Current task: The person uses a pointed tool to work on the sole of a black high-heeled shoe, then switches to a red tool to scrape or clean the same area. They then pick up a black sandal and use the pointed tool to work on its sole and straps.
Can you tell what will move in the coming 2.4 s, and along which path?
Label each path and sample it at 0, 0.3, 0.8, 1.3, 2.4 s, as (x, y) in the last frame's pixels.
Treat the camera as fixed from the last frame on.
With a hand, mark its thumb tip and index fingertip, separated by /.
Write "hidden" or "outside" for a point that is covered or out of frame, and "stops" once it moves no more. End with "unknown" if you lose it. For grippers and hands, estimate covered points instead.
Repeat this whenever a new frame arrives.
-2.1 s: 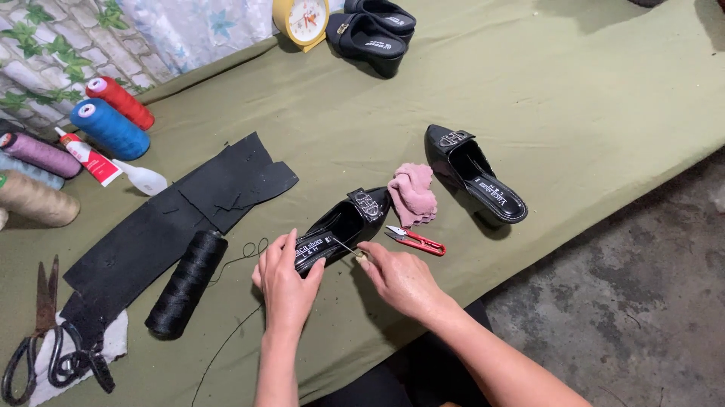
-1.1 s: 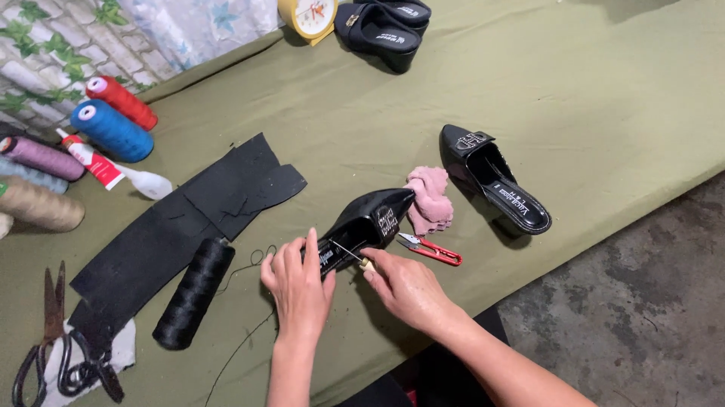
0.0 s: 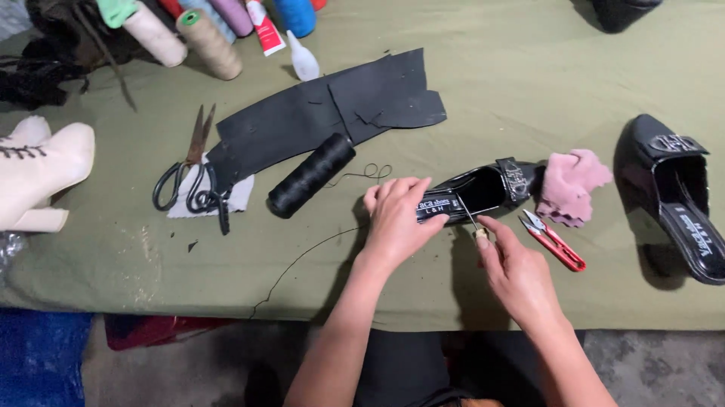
black high-heeled mule with buckle: (476, 193) (475, 193) (468, 198) (446, 199) (446, 199)
wooden-handled awl: (480, 233) (475, 230) (464, 240) (460, 224) hidden
left hand: (443, 220)/(429, 181) (436, 225)/(416, 178) (439, 228)/(416, 180) (367, 239)/(348, 212) (409, 267)/(414, 271)
right hand: (482, 245)/(477, 220) (475, 246)/(473, 214) (463, 243)/(451, 220) (458, 231)/(455, 208) (481, 216)/(477, 222)

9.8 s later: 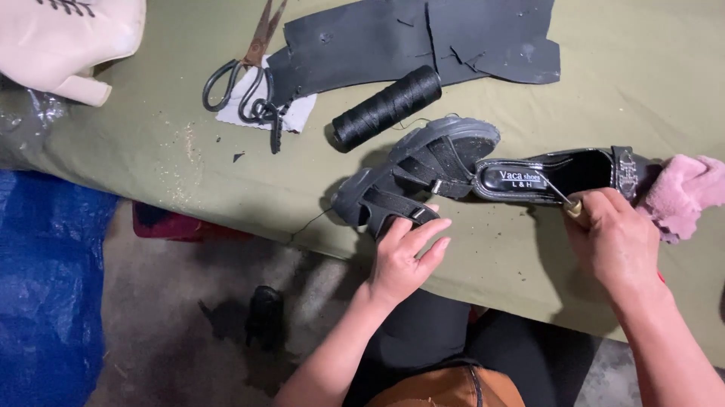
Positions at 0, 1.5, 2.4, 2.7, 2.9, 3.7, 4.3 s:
black high-heeled mule with buckle: (563, 177) outside outside stops
wooden-handled awl: (572, 207) outside (611, 248) (609, 250) (610, 244) (611, 247) (630, 250)
black strapped sandal: (415, 175) (583, 161) (534, 213) (533, 215) (535, 209) (554, 201) (556, 193)
left hand: (443, 237)/(445, 221) (551, 176)/(558, 139) (540, 285)/(549, 280) (521, 292)/(534, 284) (484, 255)/(486, 262) (500, 206)/(505, 194) (490, 175)/(496, 166)
right hand: (576, 211)/(587, 220) outside (568, 245)/(615, 222) (567, 244)/(612, 223) (569, 238)/(610, 217) (576, 237)/(608, 207) (596, 249)/(626, 220)

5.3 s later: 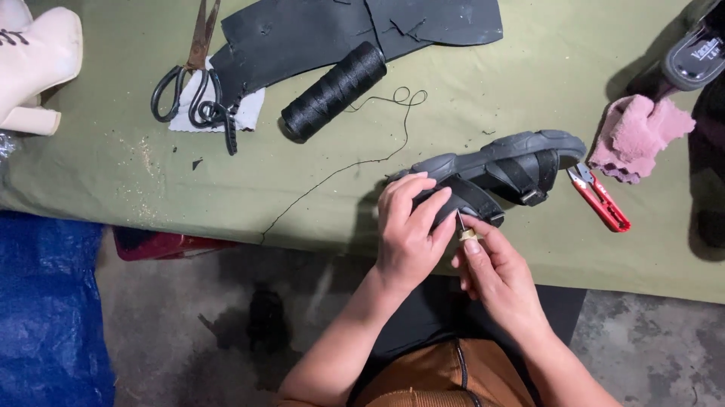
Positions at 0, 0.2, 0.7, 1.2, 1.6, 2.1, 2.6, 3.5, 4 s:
left hand: (452, 204)/(445, 191) (450, 207)/(451, 195) (443, 208)/(450, 201) (437, 206)/(441, 200) (455, 210)/(440, 197) (418, 194)/(424, 167) (419, 194)/(424, 167) (420, 194)/(422, 182) (418, 190)/(421, 179)

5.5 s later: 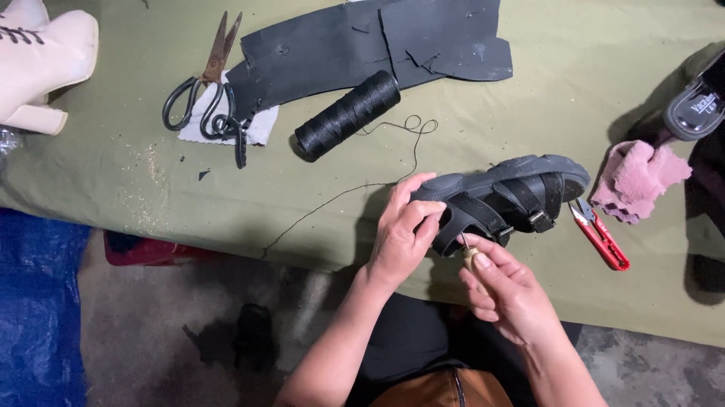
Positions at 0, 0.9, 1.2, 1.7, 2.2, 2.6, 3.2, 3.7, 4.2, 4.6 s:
wooden-handled awl: (471, 258) (481, 241) (493, 246) (489, 242) (481, 243) (488, 241) (516, 200) (529, 201) (501, 237) (499, 229)
black strapped sandal: (498, 200) (517, 182) (515, 185) (511, 187) (506, 180) (520, 185) (513, 171) (517, 174) (527, 189) (525, 192)
left hand: (438, 208)/(442, 206) (451, 196)/(441, 170) (464, 198)/(464, 175) (462, 199)/(467, 192) (452, 197)/(458, 190) (453, 199)/(455, 186) (458, 174)/(455, 134) (459, 156)/(461, 131) (469, 192)/(475, 169) (468, 198)/(470, 184)
right hand: (477, 260)/(462, 240) (481, 244)/(472, 218) (490, 257)/(494, 223) (482, 252)/(494, 229) (483, 252)/(465, 229) (482, 254)/(482, 228) (520, 202)/(503, 197) (537, 202)/(516, 199) (502, 240)/(497, 220) (500, 245)/(504, 223)

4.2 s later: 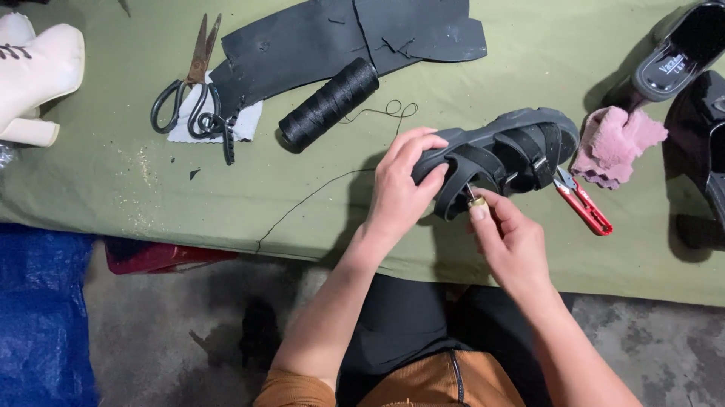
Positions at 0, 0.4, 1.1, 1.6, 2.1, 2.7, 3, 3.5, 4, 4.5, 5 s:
wooden-handled awl: (478, 207) (475, 199) (472, 205) (464, 204) (459, 198) (469, 202) (465, 198) (462, 201) (484, 208) (496, 221) (474, 225)
black strapped sandal: (495, 156) (493, 159) (488, 153) (484, 150) (482, 147) (492, 151) (492, 149) (491, 144) (491, 156) (503, 162) (497, 162)
left hand: (442, 165)/(444, 141) (442, 170)/(441, 155) (436, 170)/(440, 159) (430, 170)/(436, 161) (427, 170)/(432, 158) (435, 170)/(441, 159) (436, 171)/(441, 157) (433, 166)/(438, 152) (451, 179)/(447, 163) (462, 188)/(461, 172) (453, 192)/(456, 175)
right hand: (478, 210)/(473, 191) (477, 215)/(480, 193) (467, 214)/(473, 191) (462, 212)/(458, 193) (455, 204)/(460, 185) (463, 209)/(467, 189) (461, 204)/(469, 183) (466, 198)/(452, 189) (477, 219)/(486, 198) (484, 223)/(491, 204) (482, 227)/(468, 210)

